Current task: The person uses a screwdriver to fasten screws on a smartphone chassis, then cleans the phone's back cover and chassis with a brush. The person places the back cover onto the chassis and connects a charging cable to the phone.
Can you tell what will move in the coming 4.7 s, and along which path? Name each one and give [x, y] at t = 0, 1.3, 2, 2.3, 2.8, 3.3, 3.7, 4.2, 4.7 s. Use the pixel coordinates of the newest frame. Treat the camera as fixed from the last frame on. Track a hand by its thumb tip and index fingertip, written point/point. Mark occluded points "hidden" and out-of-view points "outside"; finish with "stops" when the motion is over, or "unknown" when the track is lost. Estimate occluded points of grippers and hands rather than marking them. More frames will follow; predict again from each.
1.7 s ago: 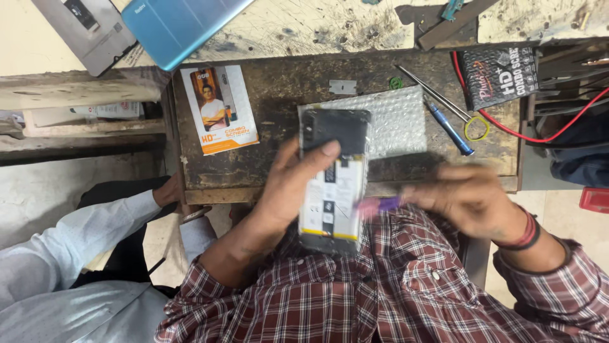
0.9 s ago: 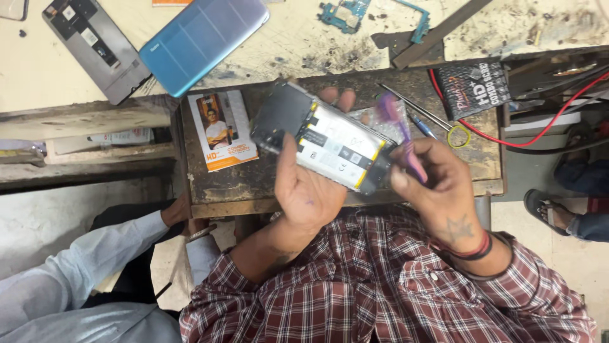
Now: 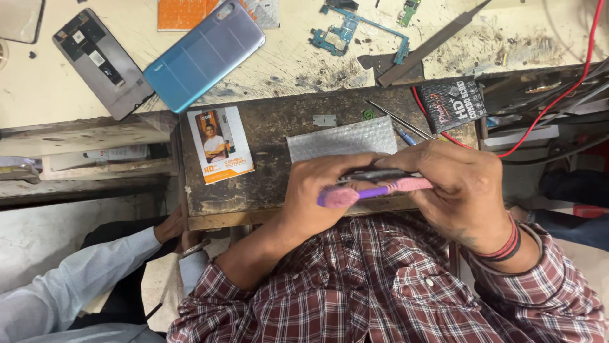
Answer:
smartphone chassis: [379, 176] [351, 179] [338, 176] [340, 177] [337, 169] [349, 174] [339, 173] [344, 169] [347, 167]
pink and purple toothbrush: [381, 191] [422, 173] [422, 169] [415, 171] [437, 167] [389, 189] [419, 183] [390, 206] [369, 208]
left hand: [376, 188]/[376, 159] [361, 182]/[362, 164] [348, 177]/[349, 166] [347, 181]/[349, 167] [337, 180]/[335, 165] [350, 181]/[346, 170] [344, 177]/[341, 168] [353, 188]/[342, 169] [347, 188]/[342, 170]
right hand: [405, 181]/[397, 159] [457, 180]/[413, 163] [461, 171]/[414, 165] [457, 171]/[411, 165] [469, 167]/[440, 161] [437, 188]/[403, 183] [437, 187]/[406, 180] [422, 197]/[396, 191] [412, 198]/[385, 195]

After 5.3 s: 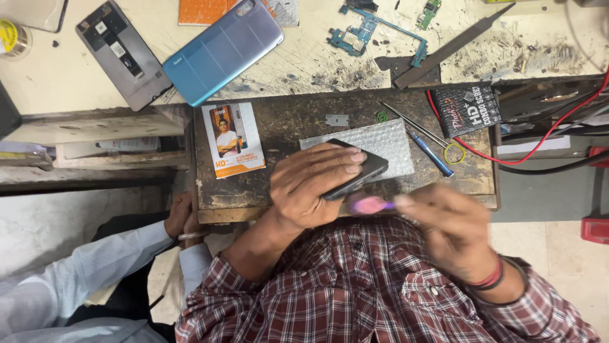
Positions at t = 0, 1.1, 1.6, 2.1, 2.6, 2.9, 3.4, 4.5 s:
pink and purple toothbrush: [397, 205] [406, 182] [393, 190] [370, 204] [369, 213] [399, 195] [415, 172] [381, 209]
left hand: [359, 178]/[355, 166] [368, 192]/[351, 168] [359, 177]/[349, 163] [357, 193]/[348, 163] [358, 195]/[347, 160] [349, 166]/[347, 159] [355, 173]/[348, 161] [362, 179]/[351, 162]
right hand: [423, 204]/[404, 194] [424, 200]/[408, 183] [406, 204]/[393, 188] [402, 205]/[386, 190] [398, 207]/[385, 199] [399, 204]/[385, 193] [408, 198]/[395, 183] [409, 211]/[386, 196]

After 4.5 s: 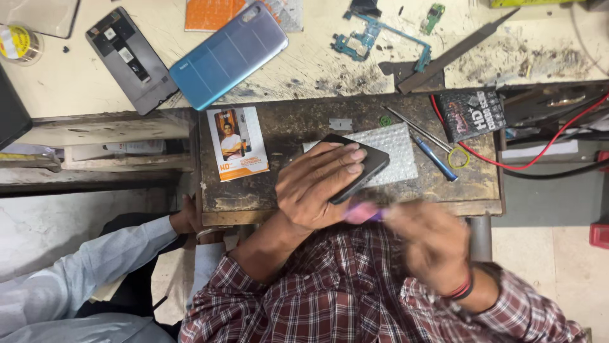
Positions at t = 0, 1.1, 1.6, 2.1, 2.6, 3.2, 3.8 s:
smartphone chassis: [360, 166] [348, 161] [368, 168] [307, 167] [297, 170] [343, 165] [348, 178]
pink and purple toothbrush: [385, 214] [448, 140] stops
blue gradient phone back cover: [228, 55] [228, 55] [228, 55] [212, 52] [210, 66] [362, 147] [370, 167]
left hand: [366, 184]/[355, 168] [317, 134]/[323, 130] [326, 162]/[371, 165] [272, 155]/[338, 138] [264, 158]/[328, 142] [319, 155]/[355, 147] [342, 166]/[392, 167]
right hand: [413, 216]/[391, 201] [388, 202]/[386, 170] [393, 128]/[389, 110] [246, 71]/[193, 19] [215, 61]/[181, 41] [378, 186]/[358, 180] [378, 164]/[395, 96]

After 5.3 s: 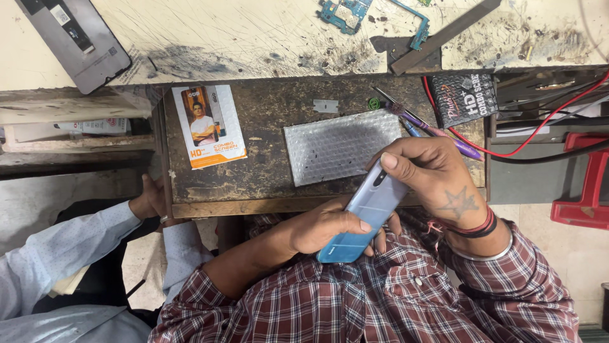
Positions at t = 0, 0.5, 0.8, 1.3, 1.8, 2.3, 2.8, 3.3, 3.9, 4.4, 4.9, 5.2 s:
smartphone chassis: hidden hidden hidden hidden hidden hidden hidden [334, 159] [335, 155] [340, 151] [340, 146] [341, 156]
blue gradient phone back cover: [366, 210] [361, 203] [364, 203] [371, 212] [367, 186] [363, 170] [353, 197] [336, 151] [337, 147] [341, 144] [340, 140] [341, 148]
left hand: [364, 225]/[393, 215] [353, 217]/[392, 196] [356, 208]/[388, 190] [350, 201]/[338, 223] [350, 201]/[350, 206] [356, 210]/[353, 195] [335, 224]/[380, 140] [348, 169]/[326, 122] [353, 166]/[322, 125] [360, 165]/[327, 124] [355, 165]/[335, 130] [350, 164]/[343, 149]
right hand: [386, 161]/[377, 169] [405, 167]/[384, 164] [407, 169]/[396, 177] [397, 202]/[387, 192] [389, 211]/[372, 202] [375, 222]/[362, 196] [400, 228]/[367, 219] [377, 189]/[385, 172] [391, 171]/[384, 163] [385, 155]/[375, 146] [385, 155]/[379, 139] [377, 168]/[383, 147]

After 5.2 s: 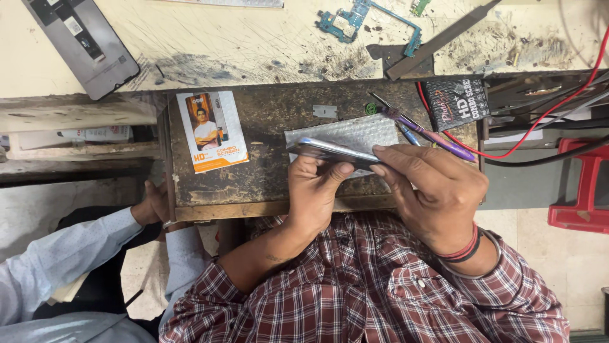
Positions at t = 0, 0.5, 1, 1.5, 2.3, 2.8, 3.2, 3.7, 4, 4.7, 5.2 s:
smartphone chassis: [343, 157] [337, 157] [335, 159] [340, 164] [360, 179] [339, 168] [327, 152] [322, 164] [325, 146] stops
blue gradient phone back cover: [343, 151] [337, 152] [335, 154] [340, 162] [360, 177] [339, 164] [345, 136] hidden hidden hidden hidden
left hand: [350, 166]/[344, 152] [336, 165]/[330, 152] [334, 165]/[328, 156] [332, 160]/[331, 129] [355, 181]/[351, 169] [328, 176]/[321, 161] [330, 165]/[325, 150] [332, 154]/[321, 131] [330, 141]/[318, 105] stops
right hand: [377, 168]/[383, 148] [390, 167]/[395, 146] [389, 173]/[396, 148] [406, 173]/[409, 158] [385, 183]/[397, 158] [374, 180]/[381, 154] [369, 176]/[371, 154] outside unknown

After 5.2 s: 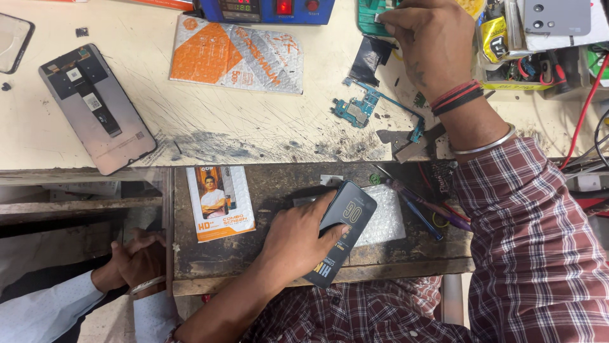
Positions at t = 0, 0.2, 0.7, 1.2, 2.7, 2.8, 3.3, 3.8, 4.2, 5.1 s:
smartphone chassis: [340, 233] [340, 234] [337, 239] [337, 239] [306, 208] [307, 209] [310, 211] [311, 212] [305, 209] [296, 209]
blue gradient phone back cover: hidden hidden hidden hidden [331, 201] [332, 202] [339, 202] [341, 204] [336, 198] [322, 189]
small SIM card tray: [380, 18] [381, 19] hidden hidden [356, 261] [357, 260] [355, 258] [352, 256] [349, 246] hidden
left hand: [345, 230]/[331, 191] [345, 229]/[331, 191] [344, 233]/[330, 194] [345, 233]/[330, 194] [300, 211]/[281, 181] [302, 213]/[282, 182] [310, 214]/[284, 183] [311, 214]/[284, 185] [304, 212]/[276, 180] [293, 215]/[258, 187]
right hand: [389, 22]/[382, 16] [384, 18]/[390, 5] [369, 14]/outside [359, 11]/outside [365, 264]/[364, 252] [364, 265]/[363, 253] [359, 265]/[362, 252] [359, 259]/[362, 252] [353, 252]/[360, 241] [344, 232]/[355, 230]

